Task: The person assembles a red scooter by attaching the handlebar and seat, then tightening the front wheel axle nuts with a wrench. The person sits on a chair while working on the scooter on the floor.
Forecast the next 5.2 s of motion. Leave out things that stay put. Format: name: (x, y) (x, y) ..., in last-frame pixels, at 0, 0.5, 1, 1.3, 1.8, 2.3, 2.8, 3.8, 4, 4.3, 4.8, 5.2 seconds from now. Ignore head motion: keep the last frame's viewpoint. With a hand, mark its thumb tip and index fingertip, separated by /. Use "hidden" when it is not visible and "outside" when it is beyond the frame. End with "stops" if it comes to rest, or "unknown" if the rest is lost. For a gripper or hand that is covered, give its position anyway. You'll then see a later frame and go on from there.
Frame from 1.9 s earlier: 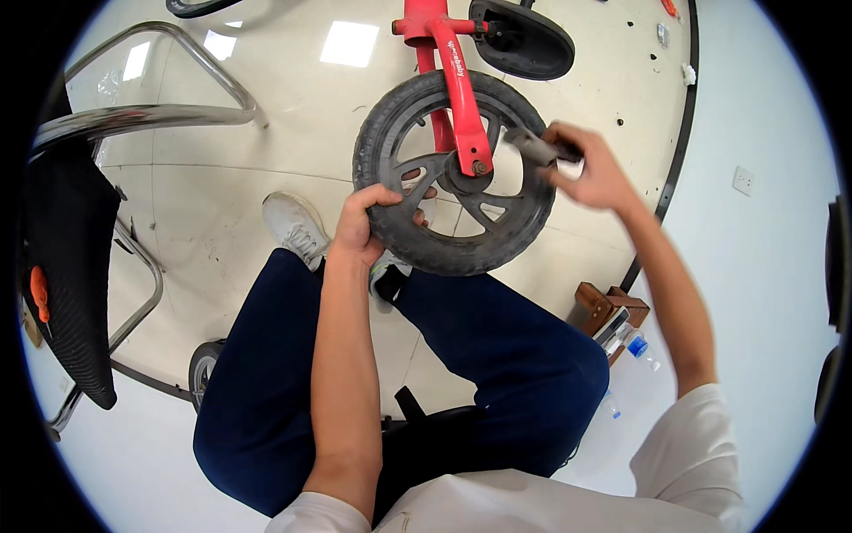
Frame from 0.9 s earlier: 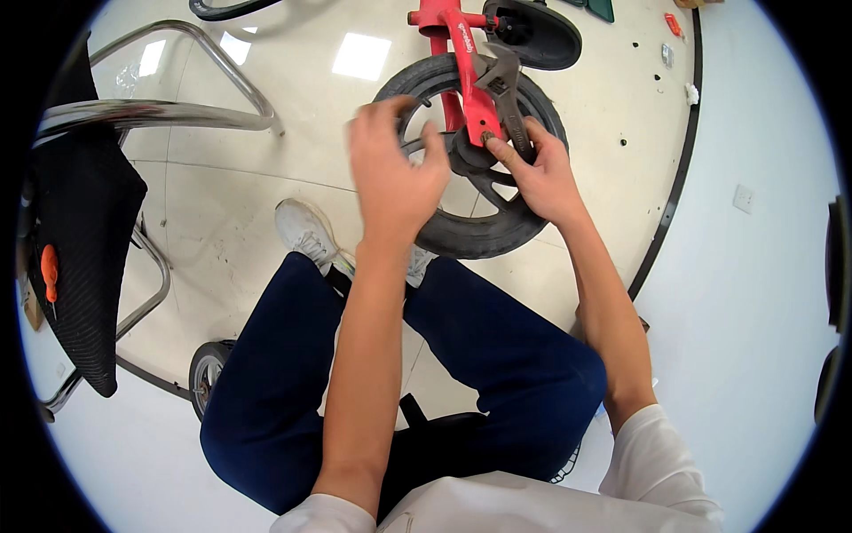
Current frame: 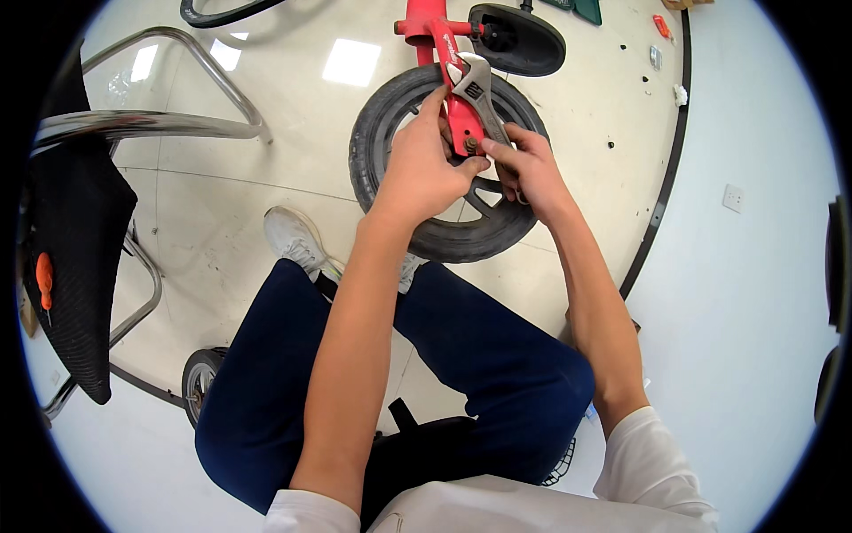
adjustable wrench: (490, 120) (512, 112) (526, 125) (491, 163) (511, 252) (473, 263) (528, 279) (496, 276) (490, 258) (470, 257) (482, 290) (459, 310)
red scooter with black wheels: (447, 64) (452, 67) (454, 63) (445, 84) (456, 194) (434, 205) (436, 206) (434, 219) (432, 222) (431, 224) (430, 217) (427, 218)
axle nut: (471, 143) (469, 143) (469, 143) (457, 196) (481, 288) (456, 334) (456, 334) (450, 320) (445, 323) (443, 335) (442, 330) (442, 326)
left hand: (472, 157)/(450, 89) (481, 155)/(453, 91) (479, 163)/(461, 124) (472, 221)/(458, 177) (473, 307)/(473, 253) (449, 311)/(447, 261) (455, 318)/(444, 253) (435, 341)/(423, 270) (428, 346)/(421, 273) (432, 352)/(420, 279) (436, 318)/(419, 271) (422, 321)/(417, 272)
right hand: (482, 141)/(483, 149) (507, 130)/(496, 145) (506, 153)/(499, 152) (483, 203)/(476, 209) (493, 283)/(484, 291) (465, 293)/(459, 304) (543, 319)/(541, 298) (531, 280)/(508, 249) (525, 250)/(495, 230) (497, 240)/(461, 229) (495, 304)/(501, 284) (463, 303)/(480, 296)

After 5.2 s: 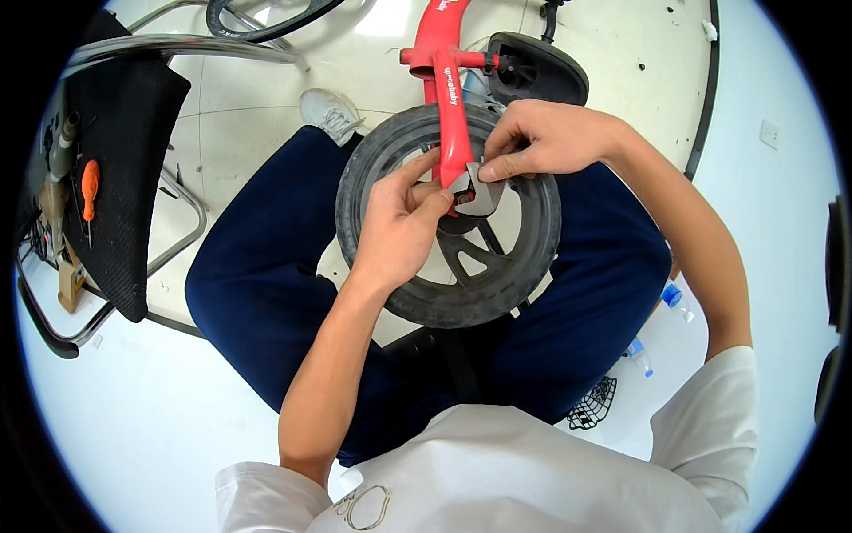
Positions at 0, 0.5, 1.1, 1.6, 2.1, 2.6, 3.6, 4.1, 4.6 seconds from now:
left hand: (447, 193)/(445, 155) (448, 205)/(446, 161) (445, 209)/(448, 162) (440, 206)/(446, 157) (443, 208)/(444, 161) stops
right hand: (486, 177)/(505, 177) (486, 179)/(519, 177) (492, 183)/(502, 173) (479, 187)/(484, 177) (479, 184)/(502, 185) (484, 188)/(505, 187) (481, 189)/(514, 167) (498, 180)/(510, 173) (483, 194)/(510, 178)

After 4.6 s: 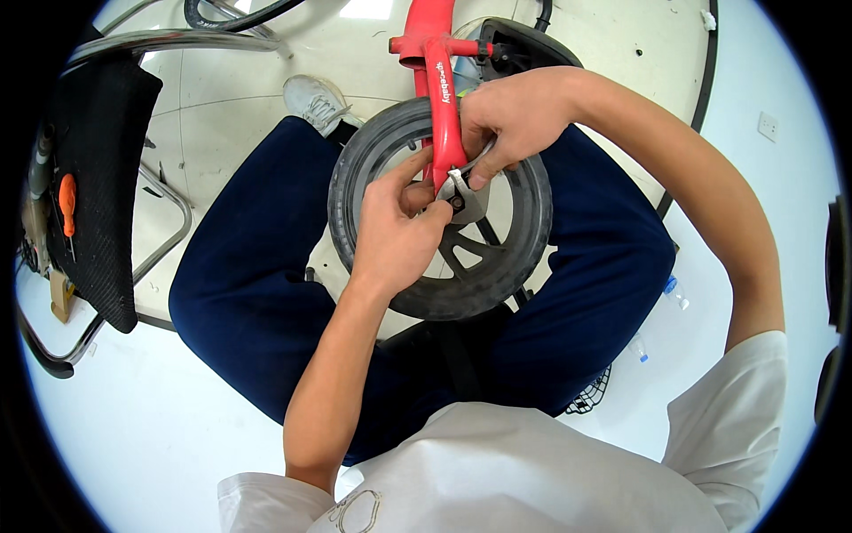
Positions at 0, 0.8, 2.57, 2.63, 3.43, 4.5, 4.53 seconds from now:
left hand: (442, 203)/(439, 150) (436, 200)/(434, 149) (433, 198)/(429, 150) (433, 200)/(429, 150) (437, 193)/(429, 153) (427, 185)/(427, 148) (426, 185)/(427, 148)
right hand: (479, 186)/(508, 169) (480, 176)/(506, 159) (472, 182)/(499, 160) (472, 182)/(494, 161) (467, 187)/(473, 172) (477, 206)/(492, 202) (475, 208)/(491, 206)

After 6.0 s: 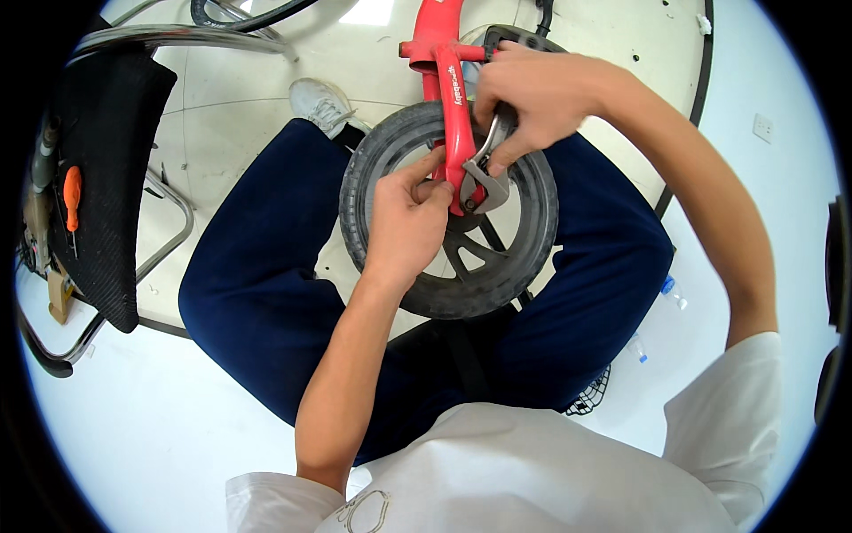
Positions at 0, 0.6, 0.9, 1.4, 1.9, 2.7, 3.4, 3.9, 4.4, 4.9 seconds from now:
adjustable wrench: (491, 149) (524, 149) (519, 151) (592, 207) (555, 189) (540, 191) (499, 151) (532, 149) (553, 160) (603, 101)
red scooter with black wheels: (453, 97) (461, 95) (456, 91) (484, 78) (483, 83) (480, 87) (467, 111) (476, 91) (482, 85) (486, 73)
axle nut: (470, 204) (476, 201) (476, 201) (476, 201) (512, 206) (498, 211) (498, 215) (497, 199) (503, 182) (479, 193)
left hand: (450, 184)/(452, 149) (463, 163)/(459, 155) (474, 131)/(453, 146) (512, 116)/(501, 144) (509, 125)/(498, 153) (503, 128)/(496, 152) (486, 129)/(495, 150) (503, 147)/(501, 140) (510, 142)/(507, 127) (513, 132)/(515, 126)
right hand: (504, 169)/(508, 132) (482, 175)/(491, 186) (482, 173)/(490, 189) (599, 227)/(612, 216) (572, 208)/(562, 178) (550, 208)/(560, 205) (498, 154)/(490, 97) (545, 177)/(556, 130) (550, 147)/(579, 152) (567, 125)/(575, 158)

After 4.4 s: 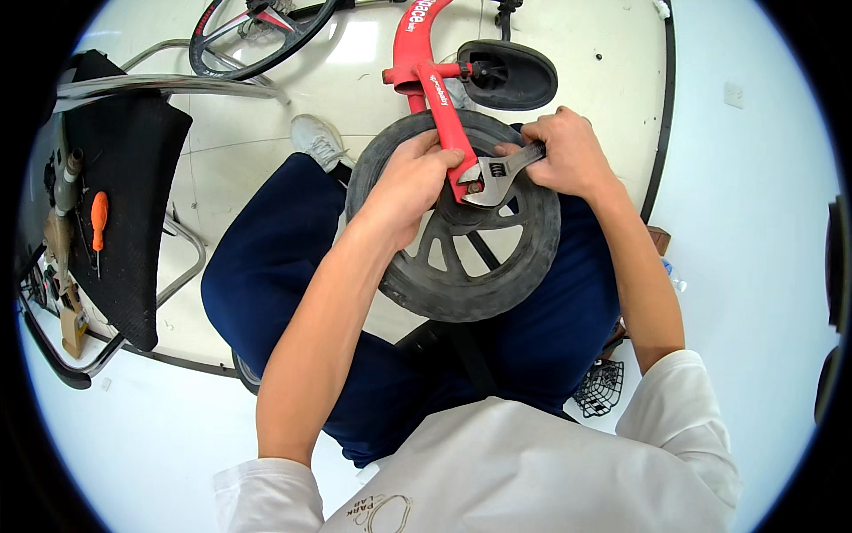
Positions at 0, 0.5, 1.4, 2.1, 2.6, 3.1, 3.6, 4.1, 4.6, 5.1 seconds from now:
adjustable wrench: (515, 161) (545, 100) (476, 141) (517, 131) (509, 175) (513, 184) (516, 192) (484, 166) (498, 200) (499, 214)
red scooter with black wheels: (441, 107) (442, 96) (427, 108) stops
axle nut: (474, 188) (451, 198) stops
left hand: (468, 149)/(469, 139) (470, 141)/(475, 137) (457, 170)/(448, 190) (443, 174)/(451, 186) (462, 165)/(456, 202) (462, 155)/(456, 206) (451, 147)/(465, 207) (438, 149)/(462, 210) (431, 143)/(462, 206) (435, 139)/(469, 190)
right hand: (511, 151)/(538, 150) (517, 127)/(532, 156) (455, 172)/(468, 175) (508, 174)/(541, 180) (512, 210)/(539, 211) (517, 221)/(547, 216) (519, 205)/(541, 188) (494, 172)/(526, 154) (498, 206)/(545, 223) (497, 217)/(545, 245)

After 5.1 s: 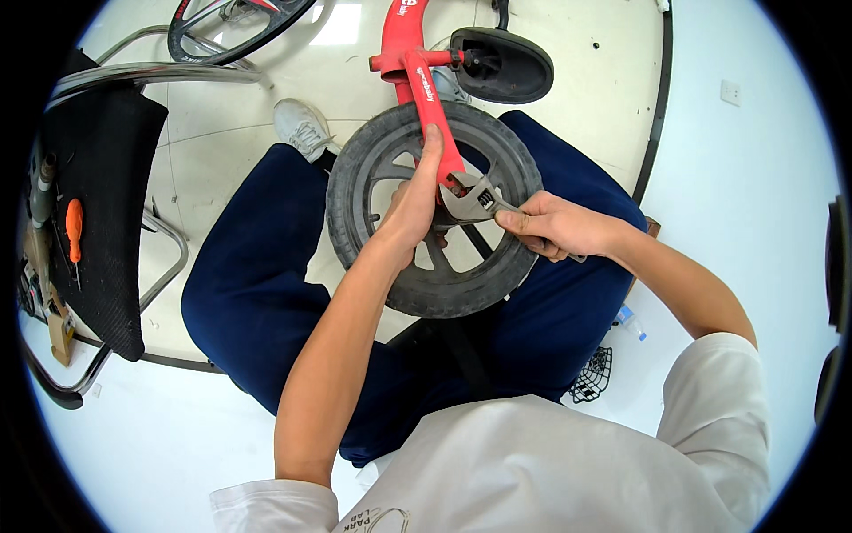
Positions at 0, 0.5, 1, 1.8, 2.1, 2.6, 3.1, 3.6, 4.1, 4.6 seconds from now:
adjustable wrench: (499, 208) (485, 148) (474, 121) (450, 182) (424, 231) (474, 240) (518, 204) (499, 169) (465, 157) (521, 100)
axle nut: (455, 188) (471, 192) (469, 195) (476, 191) (471, 186) (464, 181) (463, 179) (469, 184) stops
left hand: (433, 127)/(466, 180) (446, 128)/(473, 185) (447, 122)/(476, 179) (419, 136)/(451, 162) (427, 128)/(465, 164) (423, 123)/(466, 183) (422, 121)/(467, 185) (428, 122)/(474, 173) (428, 127)/(473, 179) (434, 119)/(476, 174)
right hand: (497, 211)/(547, 241) (505, 156)/(517, 122) (435, 43)/(436, 30) (296, 228)/(292, 201) (352, 335)/(336, 316) (488, 347)/(468, 332) (574, 215)/(538, 181) (520, 175)/(497, 150) (483, 127)/(461, 123) (534, 117)/(523, 88)

